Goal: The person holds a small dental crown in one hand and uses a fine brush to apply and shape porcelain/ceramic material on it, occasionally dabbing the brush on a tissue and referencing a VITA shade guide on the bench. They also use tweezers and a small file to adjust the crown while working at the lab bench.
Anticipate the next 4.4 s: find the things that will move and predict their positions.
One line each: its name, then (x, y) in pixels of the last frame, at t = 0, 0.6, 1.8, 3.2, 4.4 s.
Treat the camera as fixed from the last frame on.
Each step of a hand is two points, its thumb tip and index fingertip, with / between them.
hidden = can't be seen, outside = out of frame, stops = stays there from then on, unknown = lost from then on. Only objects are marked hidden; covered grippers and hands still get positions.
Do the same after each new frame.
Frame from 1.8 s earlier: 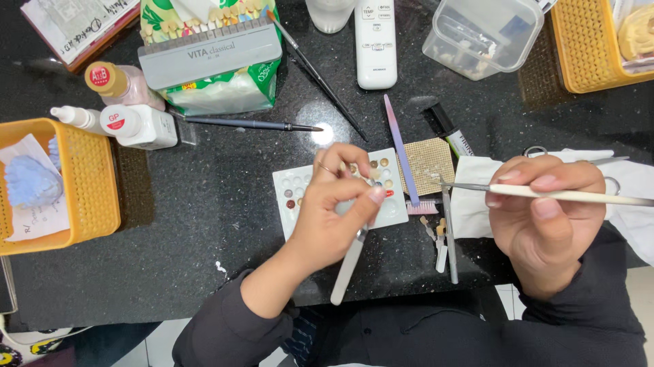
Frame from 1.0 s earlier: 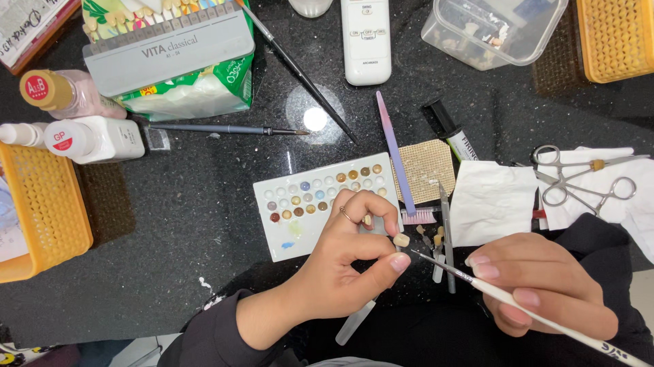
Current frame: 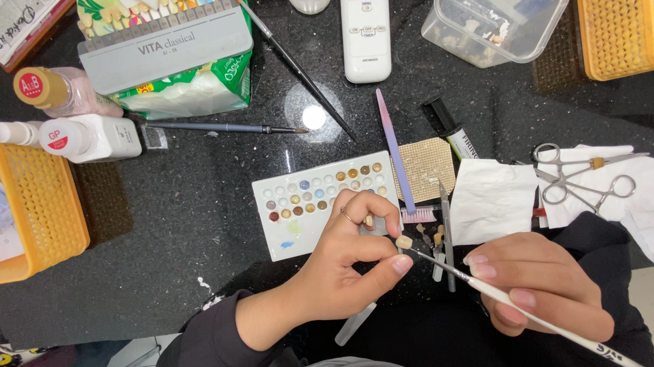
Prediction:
white-handled fine brush: (526, 311) (522, 313) (509, 314) (511, 307) (509, 302)
curved metal tweezers: (372, 303) (370, 305) hidden (379, 292) (366, 284)
right hand: (499, 302)/(535, 286) (496, 307)/(533, 290) (488, 311)/(527, 294) (484, 293)/(538, 300) (482, 287)/(536, 299)

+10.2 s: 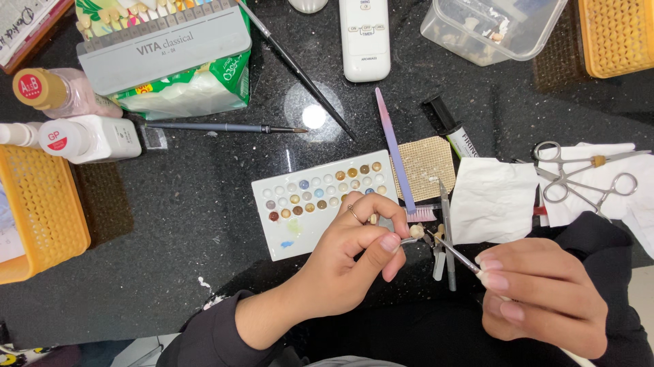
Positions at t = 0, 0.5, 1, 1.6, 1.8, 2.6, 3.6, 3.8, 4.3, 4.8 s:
white-handled fine brush: (495, 288) (488, 289) (487, 291) (488, 291) (497, 288) (487, 291) (493, 293) (495, 299) (516, 302) (557, 197)
small ivory dental crown: (417, 231) (415, 231) (414, 231) (414, 230) (414, 231) (412, 231) (412, 233) (412, 232) (408, 232) (383, 216)
curved metal tweezers: (404, 242) (403, 241) (401, 241) (402, 240) (402, 241) (398, 241) (398, 242) (398, 242) (395, 243) (349, 273)
left hand: (396, 242)/(384, 279) (395, 241)/(383, 279) (394, 241)/(382, 279) (394, 240)/(382, 278) (392, 239)/(381, 278) (389, 235)/(381, 279) (389, 237)/(380, 281) (389, 236)/(381, 281) (388, 237)/(380, 281) (363, 225)/(363, 269)
right hand: (479, 281)/(507, 293) (477, 289)/(502, 296) (478, 290)/(501, 296) (479, 287)/(502, 293) (483, 282)/(509, 291) (476, 288)/(501, 294) (476, 286)/(506, 295) (476, 286)/(511, 291) (498, 291)/(542, 289) (524, 189)/(559, 185)

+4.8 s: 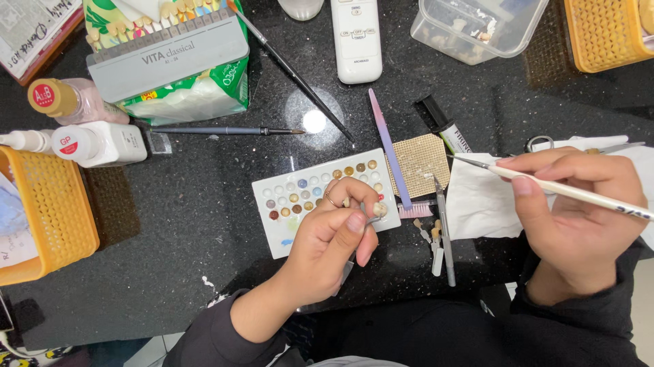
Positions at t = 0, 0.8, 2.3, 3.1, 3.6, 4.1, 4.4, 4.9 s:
white-handled fine brush: (552, 187) (420, 233) (566, 132) (587, 114) (587, 108) (523, 186) (496, 199) (500, 189)
small ivory dental crown: (380, 209) (297, 175) (322, 182) (315, 190) (313, 191) (312, 186) (317, 188) (319, 191)
curved metal tweezers: (348, 265) (294, 236) (309, 241) (304, 246) (303, 246) (305, 241) (308, 244) (310, 246)
left hand: (361, 218)/(362, 262) (273, 198)/(307, 239) (296, 206)/(323, 247) (293, 211)/(316, 251) (291, 213)/(315, 252) (291, 210)/(315, 250) (294, 212)/(320, 248) (296, 212)/(321, 252)
right hand: (519, 180)/(553, 175) (389, 224)/(382, 212) (581, 121)/(568, 131) (571, 108)/(570, 116) (573, 110)/(575, 127) (480, 182)/(483, 172) (430, 187)/(432, 179) (436, 186)/(438, 175)

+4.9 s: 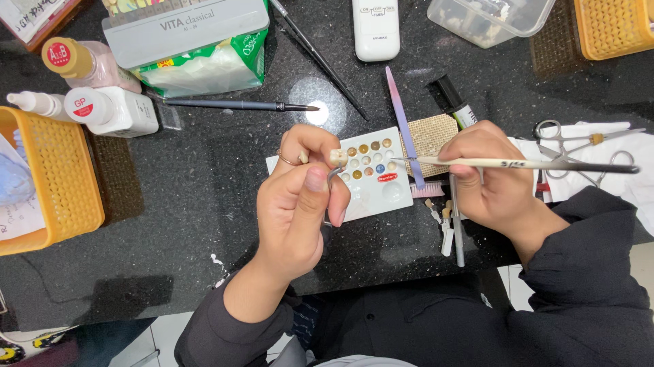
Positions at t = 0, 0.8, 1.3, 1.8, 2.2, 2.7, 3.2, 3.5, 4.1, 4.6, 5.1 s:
white-handled fine brush: (511, 164) (557, 183) (526, 246) (539, 253) (511, 253) (492, 249) (494, 251) (494, 250) (486, 254) stops
small ivory dental crown: (338, 157) (383, 168) (380, 174) (396, 173) (408, 178) stops
curved metal tweezers: (328, 212) (369, 228) (364, 237) (394, 190) (404, 196) stops
left hand: (319, 174)/(336, 222) (374, 186)/(384, 215) (367, 188)/(386, 207) (392, 203)/(394, 216) (403, 212)/(405, 224) stops
right hand: (447, 162)/(449, 153) (574, 193)/(553, 179) (503, 243)/(522, 228) (528, 259)/(550, 242) (487, 230)/(500, 233) (468, 242)/(481, 234) (465, 237)/(477, 233) (464, 240)/(478, 233) stops

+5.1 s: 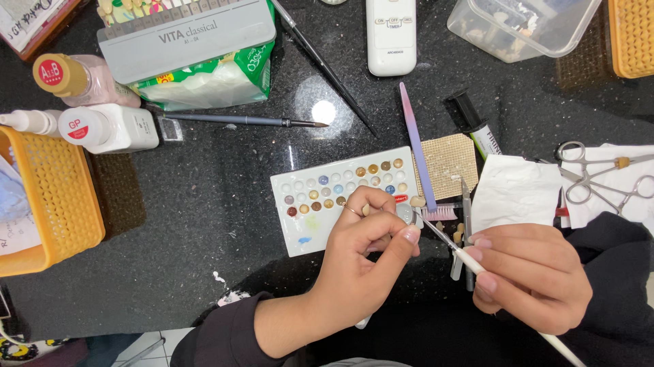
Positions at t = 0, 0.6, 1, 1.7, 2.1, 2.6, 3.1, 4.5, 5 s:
white-handled fine brush: (499, 287) (499, 286) (503, 287) (500, 287) (504, 285) (505, 285) (502, 286) (608, 209) (613, 166)
small ivory dental crown: (417, 201) (417, 200) (417, 202) (418, 202) (420, 202) (420, 202) (419, 203) (418, 210) (404, 208)
curved metal tweezers: (413, 219) (413, 219) (413, 220) (414, 219) (415, 220) (415, 220) (415, 221) (373, 252) (369, 242)
left hand: (413, 236)/(412, 246) (414, 237)/(412, 249) (414, 237)/(412, 247) (414, 236)/(414, 246) (415, 238)/(413, 248) (416, 238)/(414, 249) (415, 239)/(413, 249) (408, 239)/(403, 236) (399, 237)/(393, 234)
right hand: (472, 271)/(486, 266) (474, 272)/(489, 267) (477, 271)/(489, 266) (476, 268)/(491, 265) (479, 273)/(491, 267) (477, 269)/(490, 264) (476, 270)/(490, 266) (643, 231)/(616, 220) (565, 159)/(572, 168)

